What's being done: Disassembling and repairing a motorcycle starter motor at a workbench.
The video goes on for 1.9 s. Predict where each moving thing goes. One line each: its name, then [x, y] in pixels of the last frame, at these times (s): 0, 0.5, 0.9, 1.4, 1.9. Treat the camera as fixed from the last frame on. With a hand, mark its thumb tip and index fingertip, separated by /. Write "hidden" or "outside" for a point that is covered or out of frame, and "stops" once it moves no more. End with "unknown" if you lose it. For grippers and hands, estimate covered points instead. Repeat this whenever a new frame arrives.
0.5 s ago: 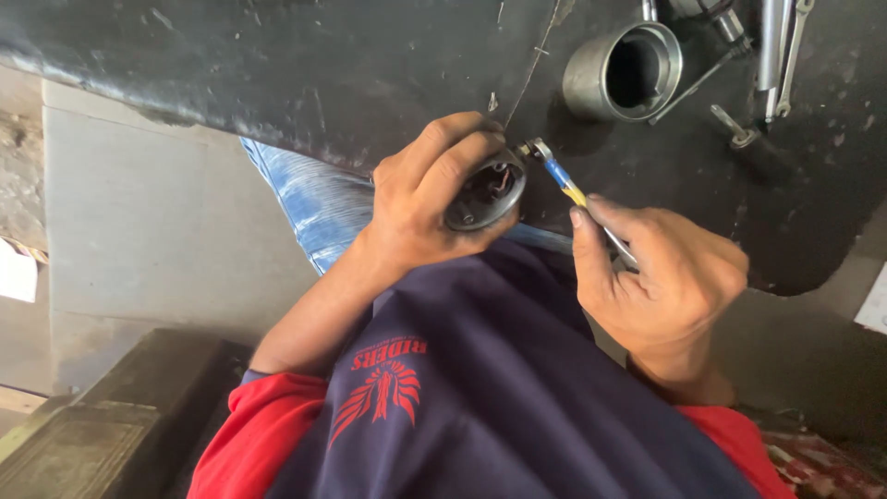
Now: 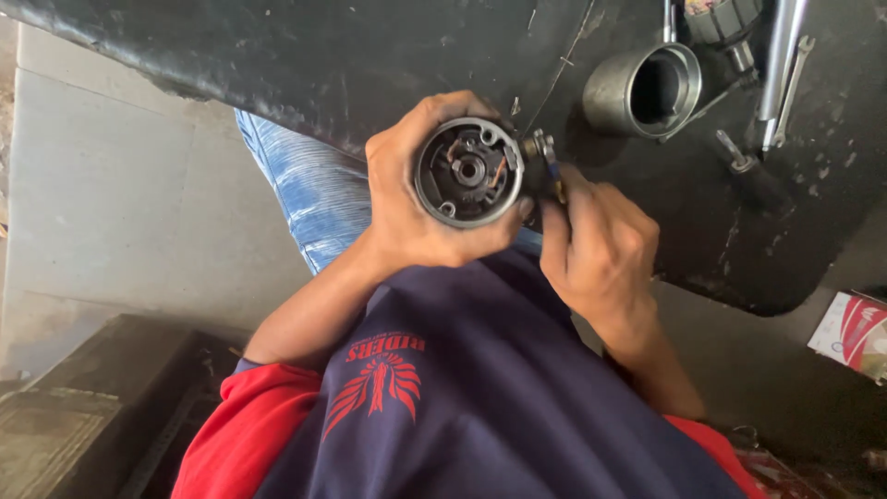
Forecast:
round metal starter motor end cap with brushes: [468, 172] [496, 212] [481, 150] [508, 147] [504, 160]
wrench with blue and yellow tape: [559, 186] [611, 173] [597, 182] [582, 147] [578, 120]
left hand: [517, 192]/[478, 106] [517, 272]/[537, 186] [536, 190]/[504, 106] [541, 182]/[522, 81] [539, 225]/[535, 108]
right hand: [553, 193]/[560, 167] [595, 108]/[614, 96] [618, 188]/[620, 180] [596, 164]/[609, 156] [578, 163]/[585, 140]

